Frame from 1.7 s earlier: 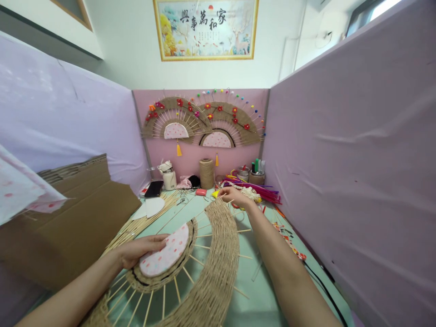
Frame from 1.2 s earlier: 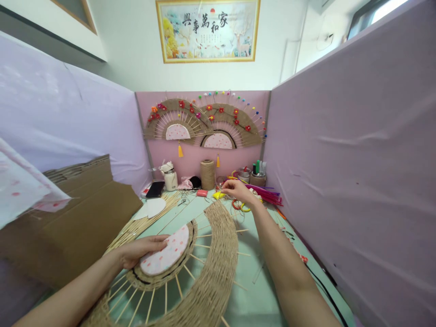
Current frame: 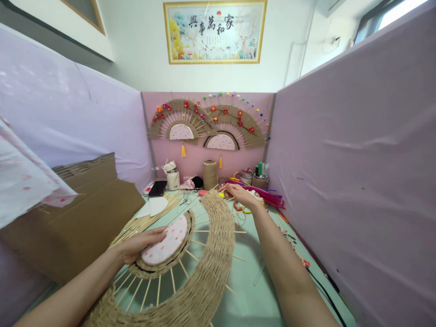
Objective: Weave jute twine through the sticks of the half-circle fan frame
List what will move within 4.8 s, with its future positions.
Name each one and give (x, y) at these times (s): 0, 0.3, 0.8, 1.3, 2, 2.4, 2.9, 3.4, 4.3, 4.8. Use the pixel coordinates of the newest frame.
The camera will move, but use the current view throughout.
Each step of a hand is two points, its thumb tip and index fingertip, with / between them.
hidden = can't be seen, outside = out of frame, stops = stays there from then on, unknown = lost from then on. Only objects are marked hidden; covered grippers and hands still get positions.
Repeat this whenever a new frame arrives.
half-circle woven jute fan frame: (183, 257) (184, 251) (193, 252) (193, 244) (198, 244) (197, 242) (191, 235) (189, 231) (181, 223) (181, 223)
left hand: (167, 234)/(173, 230) (170, 228)/(176, 225) (180, 228)/(186, 225) (181, 222)/(185, 218) (178, 228)/(182, 218) (177, 228)/(181, 217) (170, 223)/(174, 215) (168, 221)/(172, 213) (159, 218)/(162, 210) (158, 217)/(159, 211)
right hand: (225, 184)/(219, 193) (227, 179)/(219, 189) (230, 180)/(228, 190) (228, 181)/(231, 188) (228, 179)/(224, 191) (229, 179)/(227, 189) (224, 181)/(224, 189) (223, 179)/(218, 187) (218, 184)/(217, 191) (215, 185)/(213, 195)

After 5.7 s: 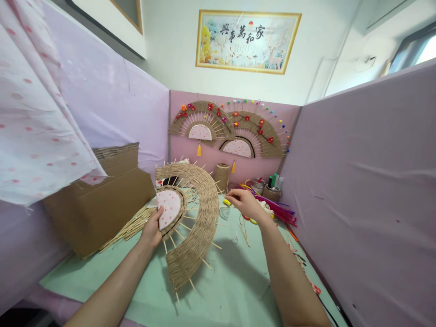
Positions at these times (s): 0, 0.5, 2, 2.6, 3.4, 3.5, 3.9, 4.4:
half-circle woven jute fan frame: (185, 214) (189, 212) (199, 210) (193, 203) (196, 198) (197, 200) (191, 223) (195, 226)
left hand: (165, 208)/(167, 201) (169, 211)/(171, 203) (180, 230)/(185, 226) (181, 225)/(183, 222) (187, 220)/(187, 217) (187, 221)/(187, 218) (188, 232)/(188, 230) (195, 247)/(198, 244)
right hand: (227, 197)/(226, 201) (226, 198)/(223, 200) (238, 193)/(232, 195) (245, 192)/(242, 196) (244, 192)/(241, 198) (242, 196)/(238, 204) (229, 223)/(238, 227) (231, 206)/(233, 208)

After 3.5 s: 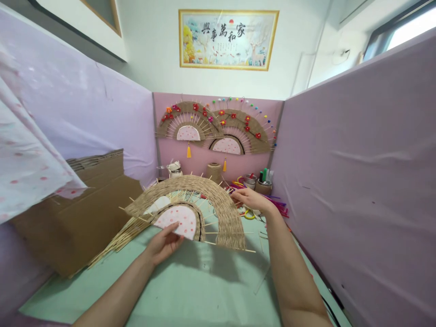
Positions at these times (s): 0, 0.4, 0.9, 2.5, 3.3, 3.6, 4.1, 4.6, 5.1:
half-circle woven jute fan frame: (188, 203) (184, 227) (188, 230) stops
spool of jute twine: (215, 173) (215, 173) (215, 173) (213, 168) (197, 201) (181, 200) (178, 201) (184, 205) (186, 212)
left hand: (179, 225)/(179, 223) (181, 237)/(180, 234) (186, 251)/(191, 248) (204, 173)/(206, 175) (175, 190)/(177, 187) (161, 199)/(162, 196) (158, 200)/(160, 197) (166, 204)/(167, 201) (169, 204)/(170, 202)
right hand: (231, 195)/(229, 203) (222, 222)/(231, 226) (222, 206)/(225, 207) (243, 177)/(243, 176) (233, 200)/(230, 213) (277, 194)/(276, 205) (242, 201)/(247, 194) (212, 216)/(210, 208) (251, 195)/(254, 200)

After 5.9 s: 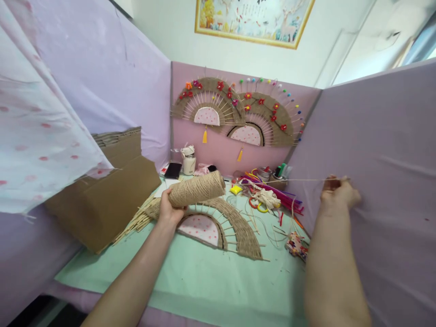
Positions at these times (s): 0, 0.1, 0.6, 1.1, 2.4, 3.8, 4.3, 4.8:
spool of jute twine: (196, 190) (196, 189) (202, 188) (218, 212) (200, 189) (204, 197) (197, 185) (203, 191)
left hand: (173, 188)/(175, 189) (172, 188)/(174, 188) (178, 187)/(183, 185) (193, 191)/(198, 189) (176, 187)/(180, 187) (179, 189)/(181, 189) (173, 190)/(179, 189) (178, 189)/(184, 189)
right hand: (337, 179)/(344, 179) (323, 178)/(325, 177) (216, 205)/(210, 190) (220, 192)/(218, 197) (237, 194)/(240, 176) (355, 176)/(340, 174) (252, 192)/(256, 193) (221, 190)/(224, 195)

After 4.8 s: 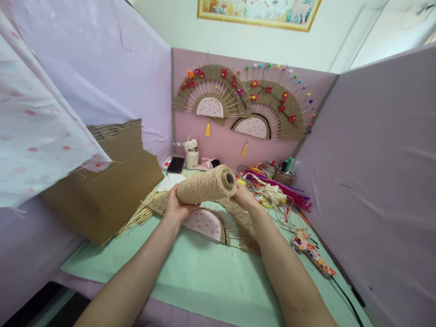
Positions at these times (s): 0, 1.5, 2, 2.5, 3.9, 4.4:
right hand: (224, 185)/(227, 190) (255, 166)/(257, 173) (362, 182)/(355, 181) (240, 179)/(237, 169) (381, 174)/(384, 180) (280, 179)/(281, 175)

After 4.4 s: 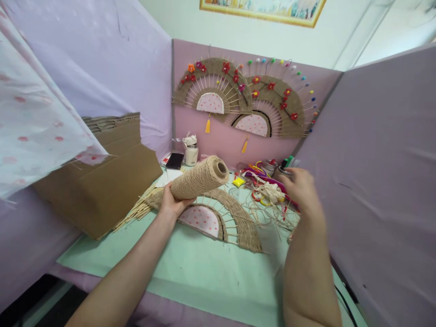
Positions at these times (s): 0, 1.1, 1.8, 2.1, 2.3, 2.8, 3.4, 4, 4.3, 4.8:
spool of jute twine: (199, 178) (196, 179) (196, 177) (204, 188) (205, 190) (202, 189) (194, 177) (200, 181) (219, 180) (208, 178)
left hand: (176, 181)/(180, 179) (171, 179)/(175, 178) (173, 178)/(177, 176) (177, 177)/(182, 175) (178, 177)/(181, 176) (175, 177)/(179, 176) (169, 180)/(174, 177) (171, 178)/(179, 176) (188, 179)/(196, 174) (181, 178)/(188, 176)
right hand: (279, 177)/(281, 173) (399, 181)/(383, 187) (221, 198)/(217, 177) (227, 183)/(229, 188) (258, 163)/(255, 172) (341, 169)/(331, 168) (334, 168)/(328, 175) (223, 180)/(228, 172) (251, 165)/(247, 169) (246, 171)/(244, 174)

